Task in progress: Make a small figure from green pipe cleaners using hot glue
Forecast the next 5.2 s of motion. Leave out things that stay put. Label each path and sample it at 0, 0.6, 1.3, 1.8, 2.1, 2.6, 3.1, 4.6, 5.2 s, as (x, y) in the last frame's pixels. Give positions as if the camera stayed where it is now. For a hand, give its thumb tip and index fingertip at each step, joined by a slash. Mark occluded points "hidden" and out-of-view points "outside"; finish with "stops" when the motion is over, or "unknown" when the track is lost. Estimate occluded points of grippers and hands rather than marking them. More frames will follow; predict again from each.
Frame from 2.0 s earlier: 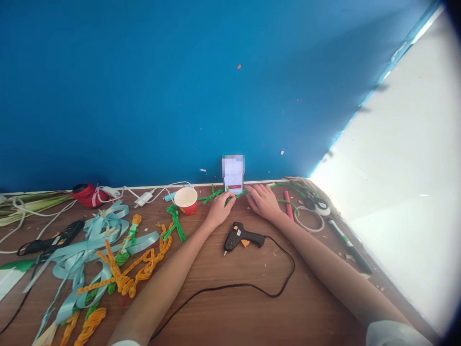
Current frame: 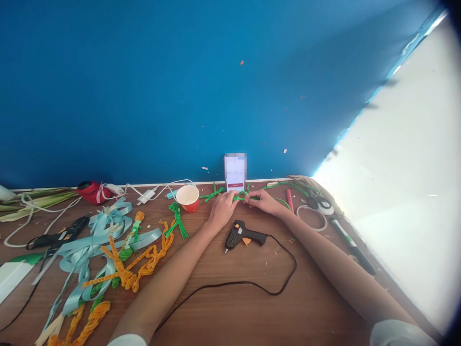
left hand: (238, 201)/(240, 196) (238, 200)/(243, 197) (241, 202)/(241, 202) (237, 200)/(240, 199) (243, 202)/(242, 201) (240, 202)/(239, 204) (239, 201)/(239, 205) stops
right hand: (245, 201)/(245, 205) (249, 193)/(247, 187) (246, 200)/(245, 196) (245, 200)/(247, 195) (247, 198)/(249, 194) (246, 200)/(243, 198) (243, 201)/(243, 205) (245, 207)/(250, 211) (243, 202)/(245, 205)

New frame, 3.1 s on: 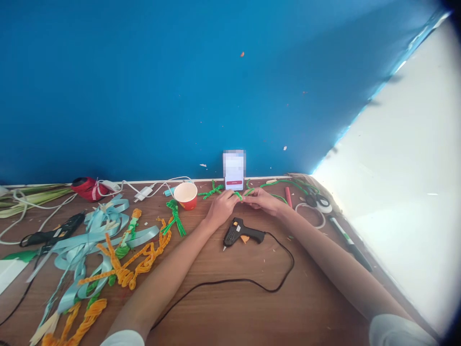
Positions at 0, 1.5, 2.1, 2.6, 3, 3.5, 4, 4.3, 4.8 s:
left hand: (238, 199)/(238, 203) (240, 202)/(239, 205) (238, 198)/(236, 206) (237, 193)/(240, 198) (239, 197)/(241, 198) (240, 199)/(241, 202) (238, 195)/(237, 202) (234, 191)/(236, 194) (239, 198)/(240, 197)
right hand: (242, 199)/(242, 203) (244, 205)/(249, 209) (242, 200)/(244, 203) (247, 193)/(247, 187) (244, 194)/(243, 199) (242, 200)/(241, 203) (245, 200)/(239, 198) (247, 187)/(246, 186) (244, 195)/(246, 199)

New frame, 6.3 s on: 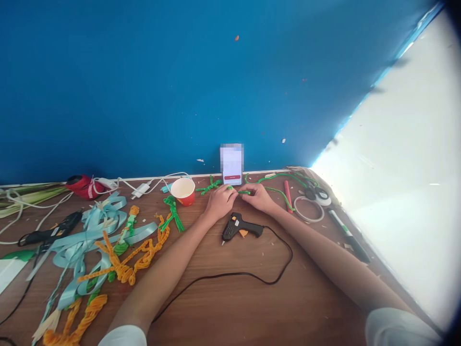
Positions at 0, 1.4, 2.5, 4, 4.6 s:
small twisted green pipe cleaner piece: (238, 192) (237, 194) (237, 188) (229, 187) (239, 190)
right hand: (243, 196)/(238, 195) (239, 191)/(240, 195) (243, 184)/(244, 190) (245, 194)/(241, 197) (241, 187)/(244, 194)

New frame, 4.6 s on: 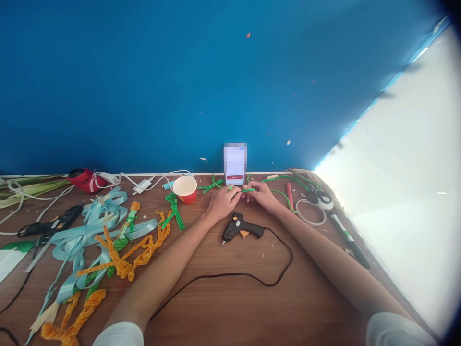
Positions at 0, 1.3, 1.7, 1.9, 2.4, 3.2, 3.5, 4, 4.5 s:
small twisted green pipe cleaner piece: (241, 190) (238, 192) (231, 186) (230, 185) (238, 185) (236, 192) stops
right hand: (243, 187)/(246, 194) (242, 195)/(242, 196) (245, 195)/(241, 198) (244, 197)/(240, 198) (249, 187)/(250, 193) (243, 192)/(245, 191) (243, 189)/(244, 192) (245, 188)/(245, 187) (244, 192)/(243, 183)

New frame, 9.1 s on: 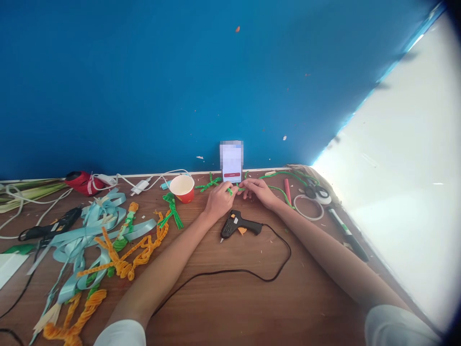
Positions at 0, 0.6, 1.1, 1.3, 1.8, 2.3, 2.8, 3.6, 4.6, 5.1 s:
right hand: (244, 183)/(241, 188) (241, 188)/(242, 185) (239, 189)/(242, 186) (240, 186)/(240, 192) (240, 191)/(241, 189) (241, 190)/(240, 191) (242, 190)/(240, 190) (238, 198)/(238, 190) (243, 185)/(241, 184) (240, 187)/(238, 188)

